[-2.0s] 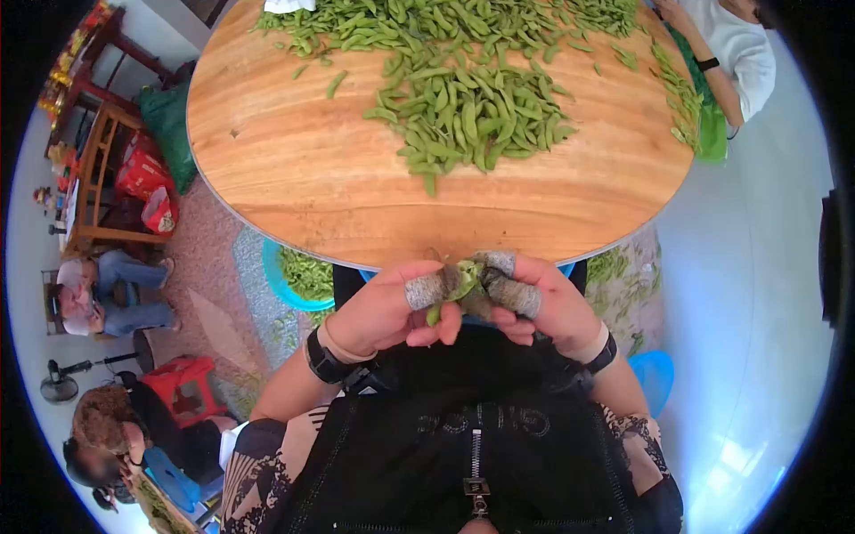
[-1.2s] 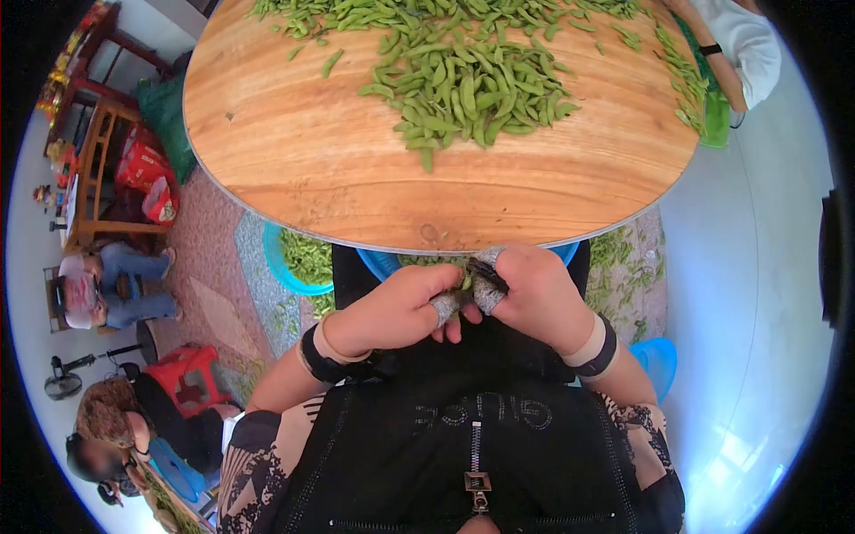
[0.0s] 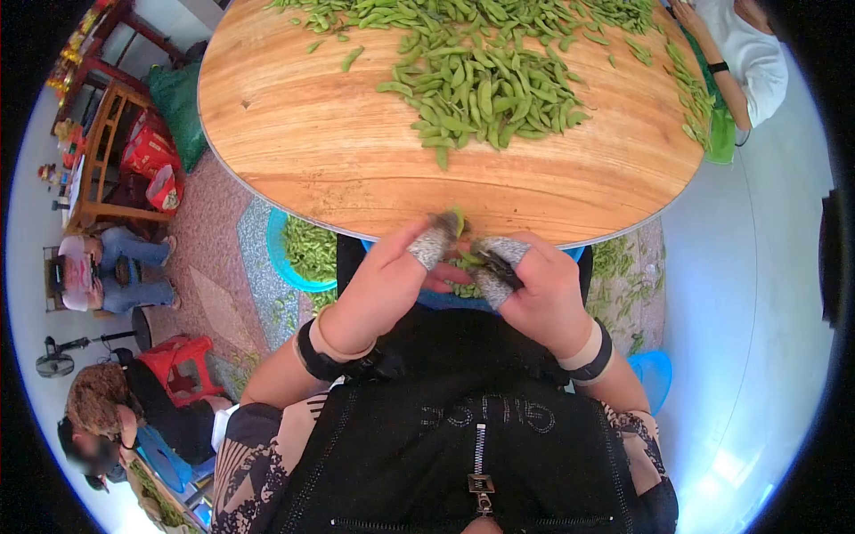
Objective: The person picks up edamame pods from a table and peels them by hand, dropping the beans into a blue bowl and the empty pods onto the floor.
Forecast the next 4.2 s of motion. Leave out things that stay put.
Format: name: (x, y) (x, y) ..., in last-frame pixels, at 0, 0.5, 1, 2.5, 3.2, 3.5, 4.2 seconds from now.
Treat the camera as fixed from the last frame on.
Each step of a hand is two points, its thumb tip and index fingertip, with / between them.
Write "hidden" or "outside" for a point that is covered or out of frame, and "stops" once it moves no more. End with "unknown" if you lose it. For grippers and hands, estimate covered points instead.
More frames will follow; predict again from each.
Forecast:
small black cutting tool: (501, 268) (522, 280) (515, 259) (474, 278) (479, 181) (480, 245) (495, 238)
green edamame pod: (456, 224) (473, 292) (482, 245) (408, 317) hidden hidden hidden
green edamame pod: hidden hidden hidden hidden (437, 165) (439, 201) (470, 234)
left hand: (441, 240)/(456, 226) (469, 299)/(479, 302) (463, 260)/(479, 260) (435, 292)/(438, 311) (386, 270)/(394, 258) (442, 223)/(458, 221) (445, 259)/(446, 248)
right hand: (482, 278)/(482, 249) (496, 306)/(489, 277) (508, 270)/(488, 227) (477, 290)/(483, 273) (460, 189)/(468, 173) (464, 256)/(464, 223) (489, 259)/(467, 228)

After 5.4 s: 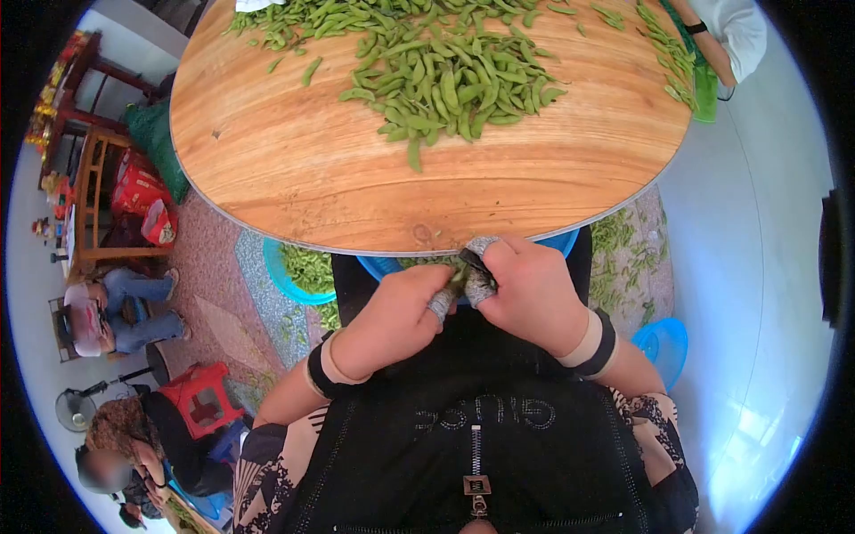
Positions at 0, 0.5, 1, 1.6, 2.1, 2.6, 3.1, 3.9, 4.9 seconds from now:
small black cutting tool: (476, 264) (492, 268) (454, 148) (466, 233) (478, 237) (475, 249) (481, 266) (411, 158) (455, 256)
green edamame pod: (458, 278) (466, 306) (309, 278) hidden hidden hidden hidden hidden hidden
green edamame pod: hidden hidden hidden (419, 207) (442, 229) (448, 247) (440, 281) hidden hidden
green edamame pod: (414, 155) (414, 155) (414, 155) (414, 155) (414, 155) (414, 155) (414, 155) (415, 166) (429, 246)
left hand: (434, 294)/(452, 286) (461, 314)/(461, 311) (312, 287)/(311, 286) (412, 234)/(428, 224) (419, 259)/(433, 240) (432, 263)/(444, 264) (429, 280)/(446, 293) (315, 309)/(308, 302) (410, 279)/(432, 267)
right hand: (481, 283)/(475, 253) (470, 301)/(472, 285) (442, 162)/(449, 141) (444, 244)/(443, 210) (473, 264)/(442, 212) (471, 273)/(442, 238) (456, 291)/(447, 265) (420, 179)/(422, 160) (454, 281)/(433, 231)

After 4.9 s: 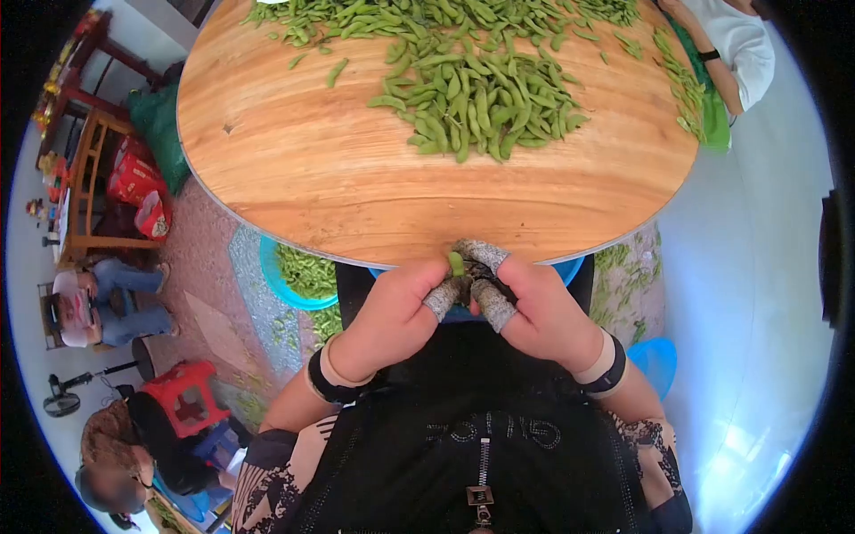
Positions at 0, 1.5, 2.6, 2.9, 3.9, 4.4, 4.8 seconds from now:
small black cutting tool: (486, 276) (526, 284) (572, 232) (609, 113) (579, 197) (601, 234) (560, 285)
green edamame pod: (456, 263) (489, 285) hidden hidden hidden hidden hidden
heap of edamame pods: (485, 103) (485, 103) (485, 103) (485, 103) (484, 164) stops
green edamame pod: hidden hidden hidden hidden hidden (548, 218) (525, 274)
left hand: (438, 297)/(460, 285) (463, 305)/(481, 302) (336, 281)/(347, 266) (341, 93)/(344, 62) (410, 201)/(418, 139) (510, 273)/(520, 252) (503, 292)/(517, 288)
right hand: (484, 300)/(466, 250) (500, 296)/(497, 266) (560, 249)/(553, 219) (594, 136)/(600, 101) (566, 218)/(565, 190) (569, 243)/(575, 217) (553, 303)/(543, 264)

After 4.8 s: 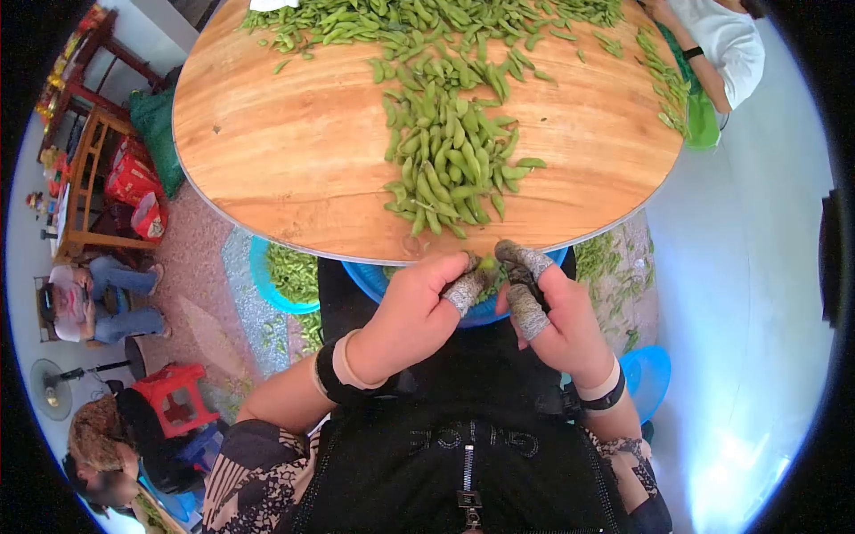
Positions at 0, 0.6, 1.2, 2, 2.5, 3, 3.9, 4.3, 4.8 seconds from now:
small black cutting tool: (522, 276) (503, 291) (483, 300) (482, 289) (486, 306) (480, 304) (526, 230) (502, 296) (492, 306)
green edamame pod: (488, 266) (473, 286) (460, 297) (447, 301) (461, 340) (452, 324) (462, 307) (466, 300) (463, 294)
blue bowl of shelled beans: (454, 278) (454, 278) (454, 278) (454, 278) (454, 278) (454, 278) (440, 288) (446, 284) (446, 284)
left hand: (465, 285)/(480, 281) (453, 298)/(461, 286) (457, 313)/(446, 302) (430, 315)/(435, 320) (448, 356)/(455, 358) (437, 340)/(444, 347) (430, 344)/(434, 336) (462, 308)/(471, 316) (449, 301)/(453, 299)
right hand: (515, 295)/(504, 254) (494, 310)/(473, 275) (481, 314)/(464, 307) (487, 300)/(491, 285) (465, 331)/(466, 325) (460, 322)/(463, 300) (520, 246)/(526, 228) (479, 307)/(481, 288) (482, 322)/(467, 283)

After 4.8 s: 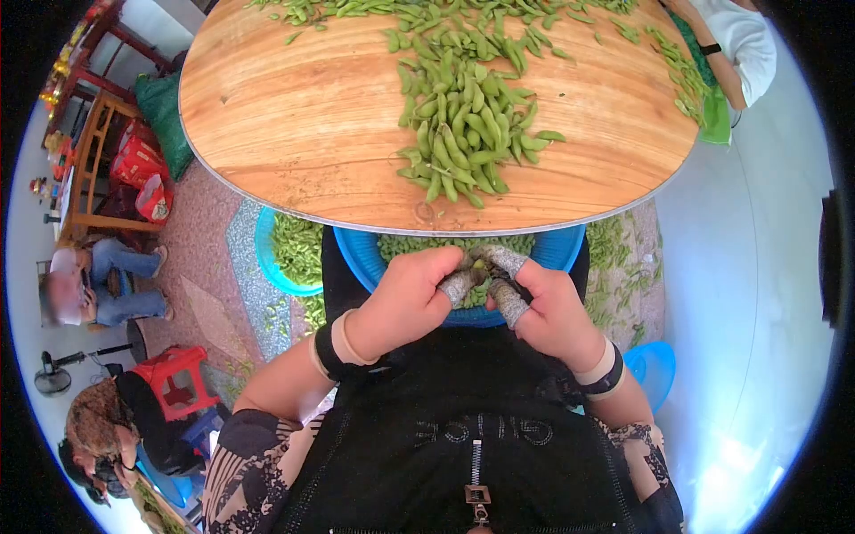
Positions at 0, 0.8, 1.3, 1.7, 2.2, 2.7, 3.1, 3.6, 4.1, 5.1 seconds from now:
small black cutting tool: (509, 280) (517, 274) (552, 154) (562, 205) (530, 261) (514, 274) (506, 272) (506, 285) (519, 268) (489, 304)
green edamame pod: (478, 267) (472, 272) (312, 253) hidden hidden hidden hidden hidden hidden hidden
green edamame pod: hidden hidden (524, 158) (524, 211) (498, 245) (494, 272) (480, 260) (482, 292) (478, 284) (459, 283)
left hand: (463, 274)/(467, 273) (469, 271)/(474, 276) (313, 261)/(305, 254) (427, 257)/(433, 242) (477, 268)/(490, 253) (474, 289)/(482, 290) (465, 281)/(470, 282) (458, 318)/(474, 314) (464, 290)/(473, 294) (457, 249)/(476, 254)
right hand: (498, 298)/(483, 256) (492, 287)/(491, 256) (541, 169)/(546, 145) (532, 215)/(525, 210) (516, 279)/(504, 234) (507, 289)/(482, 265) (499, 297)/(480, 261) (491, 300)/(499, 283) (494, 282)/(489, 280) (482, 317)/(479, 288)

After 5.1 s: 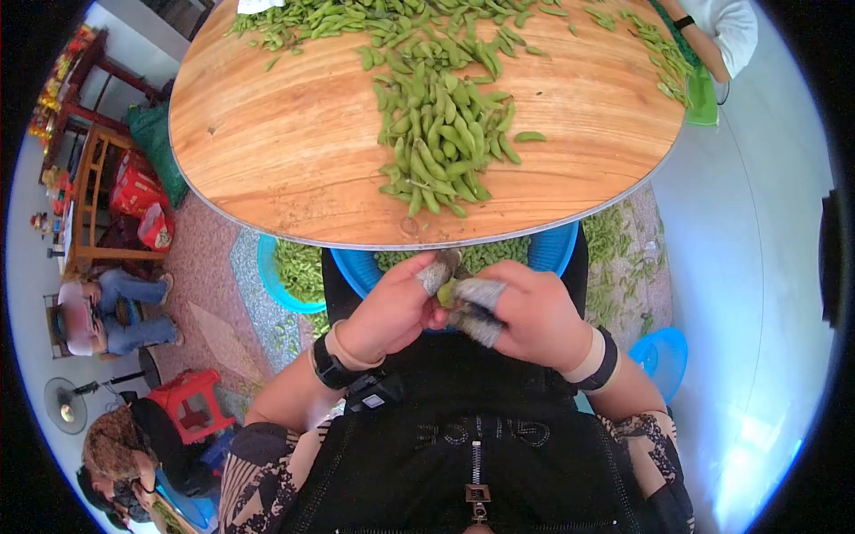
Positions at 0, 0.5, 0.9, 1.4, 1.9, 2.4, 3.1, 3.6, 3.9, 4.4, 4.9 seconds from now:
small black cutting tool: (478, 311) (504, 277) (501, 288) (495, 275) (485, 283) (481, 277) (491, 270) (522, 155) (559, 206) (523, 261) (511, 268)
green edamame pod: (448, 292) (439, 315) (436, 312) (440, 309) (435, 324) (440, 324) (437, 313) hidden hidden hidden hidden
green edamame pod: hidden hidden hidden hidden hidden hidden hidden (506, 152) (520, 192) (477, 244) (485, 245)
left hand: (444, 260)/(464, 262) (450, 295)/(471, 298) (448, 301)/(470, 305) (449, 286)/(461, 294) (441, 311)/(452, 313) (446, 308)/(457, 317) (435, 289)/(453, 291) (280, 272)/(274, 260) (389, 276)/(399, 255) (454, 274)/(468, 274) (455, 284)/(478, 264)
right hand: (472, 325)/(466, 297) (475, 294)/(466, 282) (474, 308)/(469, 289) (468, 286)/(471, 261) (459, 319)/(458, 295) (458, 304)/(454, 286) (468, 286)/(460, 278) (522, 164)/(524, 143) (541, 212)/(536, 184) (505, 276)/(498, 237) (510, 299)/(489, 254)

